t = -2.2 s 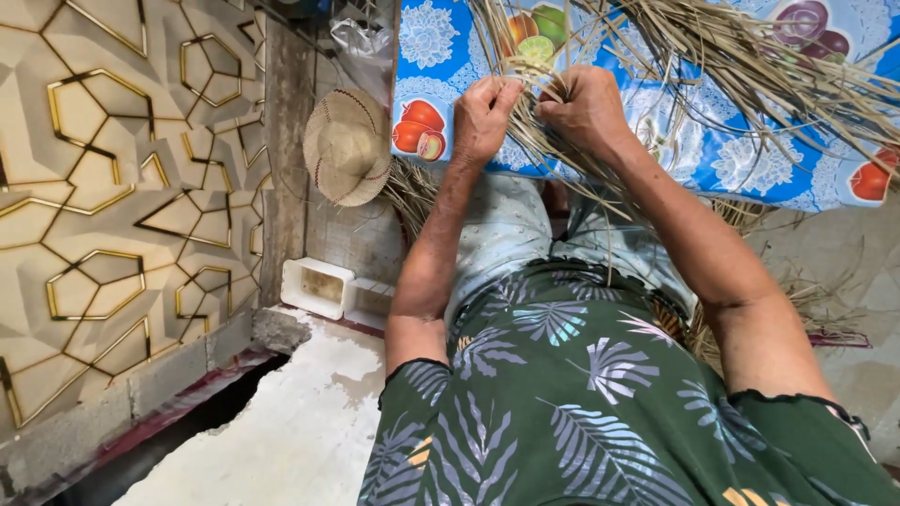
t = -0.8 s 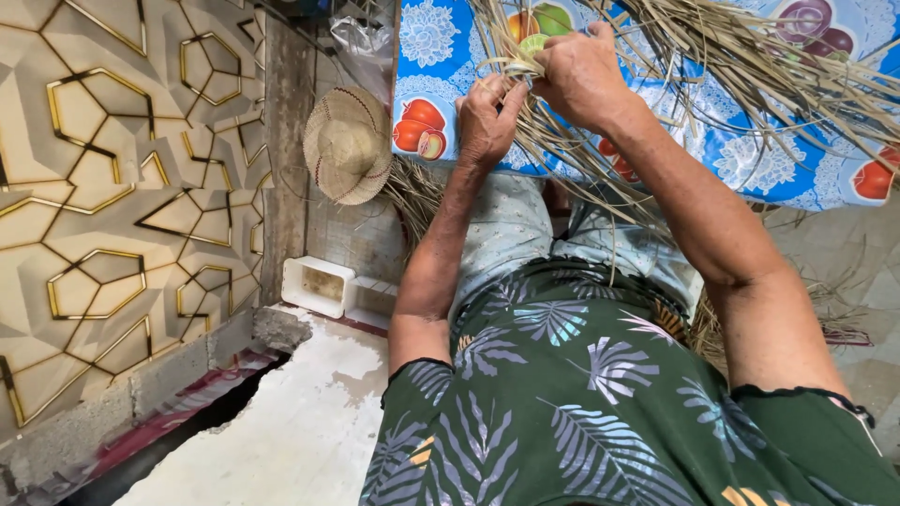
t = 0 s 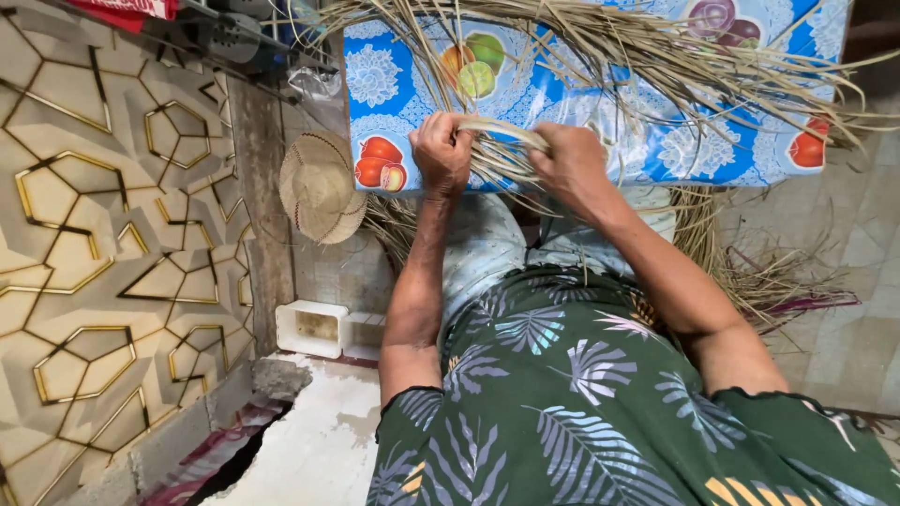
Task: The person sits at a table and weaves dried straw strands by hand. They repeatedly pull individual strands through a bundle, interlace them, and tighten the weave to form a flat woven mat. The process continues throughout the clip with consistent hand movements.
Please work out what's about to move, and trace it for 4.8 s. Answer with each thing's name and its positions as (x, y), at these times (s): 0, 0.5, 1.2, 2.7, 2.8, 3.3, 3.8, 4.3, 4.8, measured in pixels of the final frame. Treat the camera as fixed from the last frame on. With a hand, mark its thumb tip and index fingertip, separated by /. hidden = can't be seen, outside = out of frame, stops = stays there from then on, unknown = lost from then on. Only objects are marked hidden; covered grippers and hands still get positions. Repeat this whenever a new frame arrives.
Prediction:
partly woven straw bundle: (478, 141) (481, 144) (453, 126) (475, 137) (477, 139) (470, 143) stops
single dried straw strand: hidden hidden hidden hidden hidden (628, 130) (613, 126) (640, 183) (442, 289)
left hand: (477, 120)/(469, 128) (476, 120)/(461, 130) (422, 105)/(423, 103) (459, 124)/(450, 128) (460, 124)/(449, 127) (422, 153)/(419, 151) (477, 140)/(479, 132) (503, 70)/(537, 13) (545, 203)/(553, 180)
right hand: (528, 162)/(531, 152) (493, 246)/(485, 235) (496, 163)/(499, 164) (568, 198)/(574, 196) (587, 206)/(590, 202) (626, 131)/(626, 129) (625, 71)/(623, 86) (680, 189)/(680, 207) (590, 238)/(590, 236)

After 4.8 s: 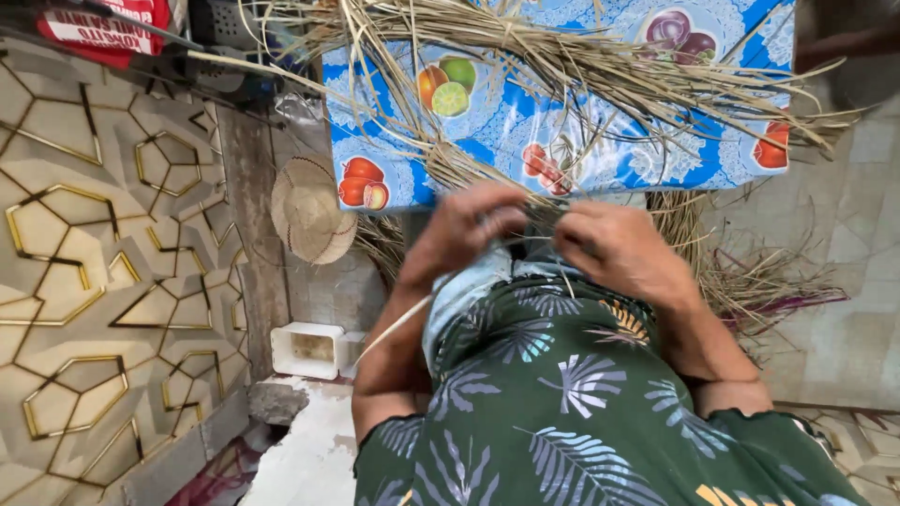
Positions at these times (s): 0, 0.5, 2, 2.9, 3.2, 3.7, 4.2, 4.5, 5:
single dried straw strand: (422, 302) (489, 236) hidden hidden hidden hidden hidden hidden hidden
single dried straw strand: hidden hidden (686, 113) (702, 138) (576, 178) (523, 246) (579, 206) (551, 167) (496, 173)
left hand: (517, 213)/(524, 191) (456, 224)/(461, 226) (493, 71)/(511, 30) (512, 91)/(530, 59) (570, 191)/(575, 177) (391, 178)/(397, 181) (298, 194)/(307, 189) (432, 192)/(429, 188) (489, 192)/(489, 188)
right hand: (563, 246)/(562, 244) (526, 250)/(535, 257) (703, 116)/(712, 114) (788, 176)/(759, 181) (585, 189)/(581, 189) (593, 219)/(597, 222) (647, 194)/(638, 192) (530, 128)/(536, 130) (493, 131)/(501, 130)

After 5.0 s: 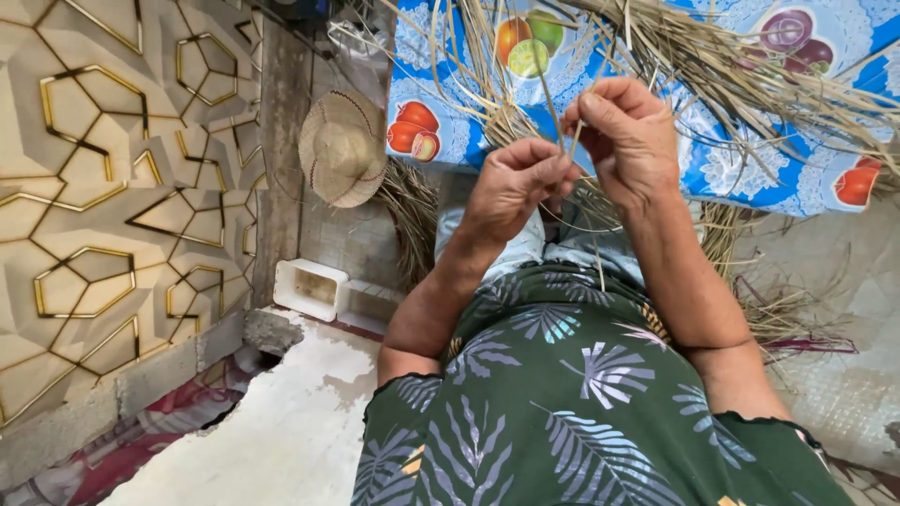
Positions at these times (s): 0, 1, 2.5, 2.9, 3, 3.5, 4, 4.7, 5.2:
single dried straw strand: (574, 143) (544, 213) (508, 176) (524, 169) (495, 165) (462, 163) (552, 190) (564, 135) (468, 147)
left hand: (561, 162)/(561, 158) (546, 215)/(540, 208) (512, 160)/(511, 155) (485, 147)/(482, 149) (432, 136)/(432, 142) (295, 149)/(296, 152) (547, 200)/(551, 187) (462, 175)/(460, 178) (459, 161)/(455, 165)
right hand: (584, 96)/(592, 97) (547, 213)/(547, 212) (510, 190)/(504, 174) (527, 179)/(521, 176) (547, 185)/(545, 185) (628, 180)/(626, 181) (565, 197)/(554, 188) (674, 60)/(664, 41) (617, 28)/(622, 40)

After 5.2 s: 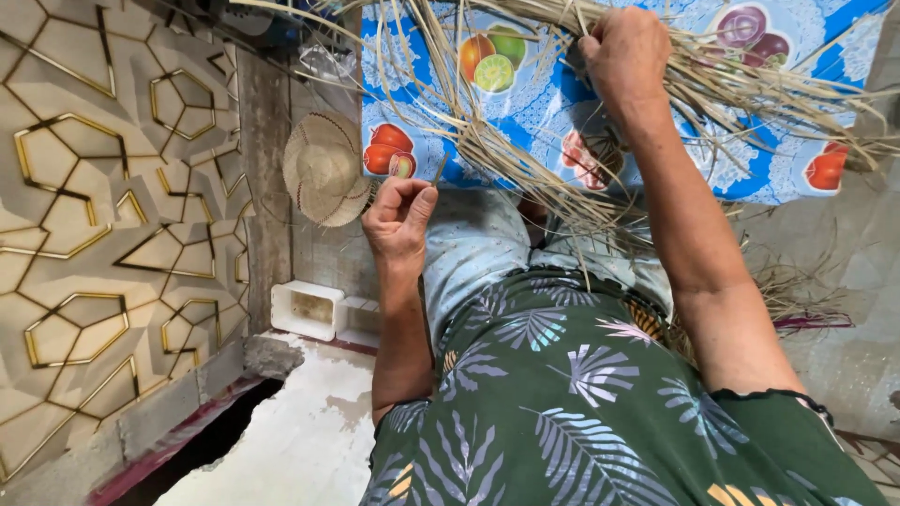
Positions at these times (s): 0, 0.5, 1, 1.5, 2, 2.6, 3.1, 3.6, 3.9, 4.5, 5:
single dried straw strand: (442, 169) (507, 188) (502, 198) (497, 206) (505, 217) (539, 202) (500, 194) (498, 198) (509, 176) (490, 160) (463, 144)
left hand: (431, 187)/(429, 190) (504, 187)/(502, 176) (473, 219)/(471, 218) (429, 248)/(431, 248) (506, 228)/(509, 222) (495, 256)/(496, 249) (482, 203)/(482, 196) (492, 206)/(494, 207) (481, 225)/(479, 230) (456, 209)/(459, 216) (425, 170)/(428, 165)
right hand: (577, 38)/(583, 50) (512, 173)/(522, 171) (579, 137)/(591, 142) (622, 92)/(621, 104) (506, 209)/(499, 200) (595, 95)/(588, 91) (526, 197)/(528, 196) (510, 195)/(519, 190) (548, 113)/(552, 129) (628, 74)/(605, 60) (496, 117)/(500, 121)

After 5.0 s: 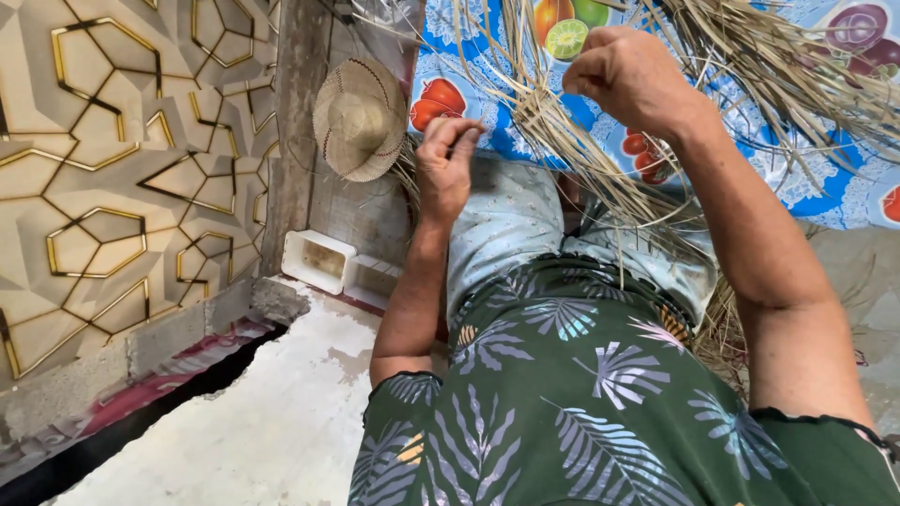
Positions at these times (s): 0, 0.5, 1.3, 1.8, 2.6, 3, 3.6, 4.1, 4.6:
single dried straw strand: (523, 110) (523, 99) (540, 86) (536, 86) stops
left hand: (480, 132)/(483, 127) (484, 129)/(485, 126) (524, 101)/(520, 96) (520, 98)/(516, 98) (515, 101)/(512, 96) (510, 101)/(508, 101) (510, 101)/(506, 106) (519, 101)/(515, 99) (516, 106)/(514, 104)
right hand: (564, 86)/(567, 91) (554, 67)/(559, 68) (558, 60)/(563, 71) (548, 73)/(549, 80) (553, 73)/(552, 81) (563, 66)/(559, 80) (554, 74)/(554, 84) (552, 83)/(538, 65) (546, 75)/(545, 74)

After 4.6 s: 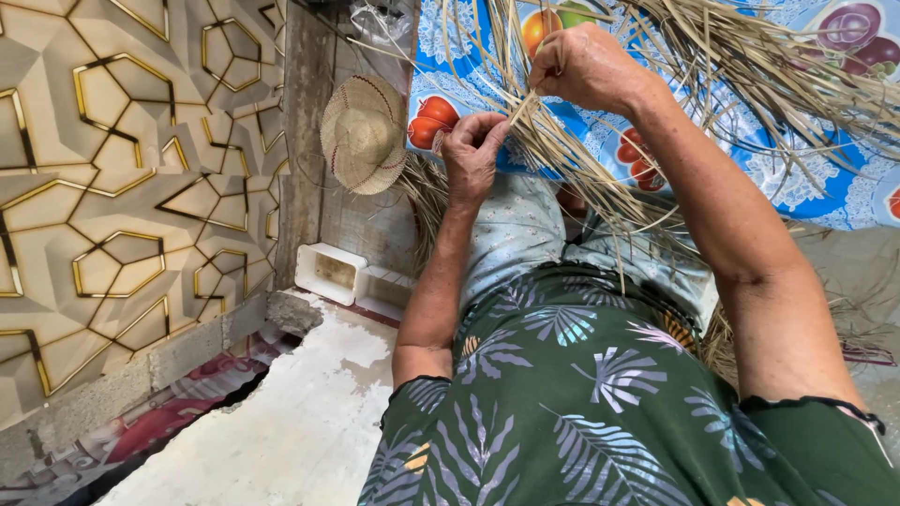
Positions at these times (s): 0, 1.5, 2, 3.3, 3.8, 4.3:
left hand: (507, 123)/(505, 121) (491, 113)/(499, 110) (511, 114)/(507, 108) stops
right hand: (534, 92)/(534, 91) (545, 89)/(543, 91) (541, 84)/(540, 89) (513, 98)/(522, 111) (504, 106)/(509, 117) (515, 100)/(521, 109)

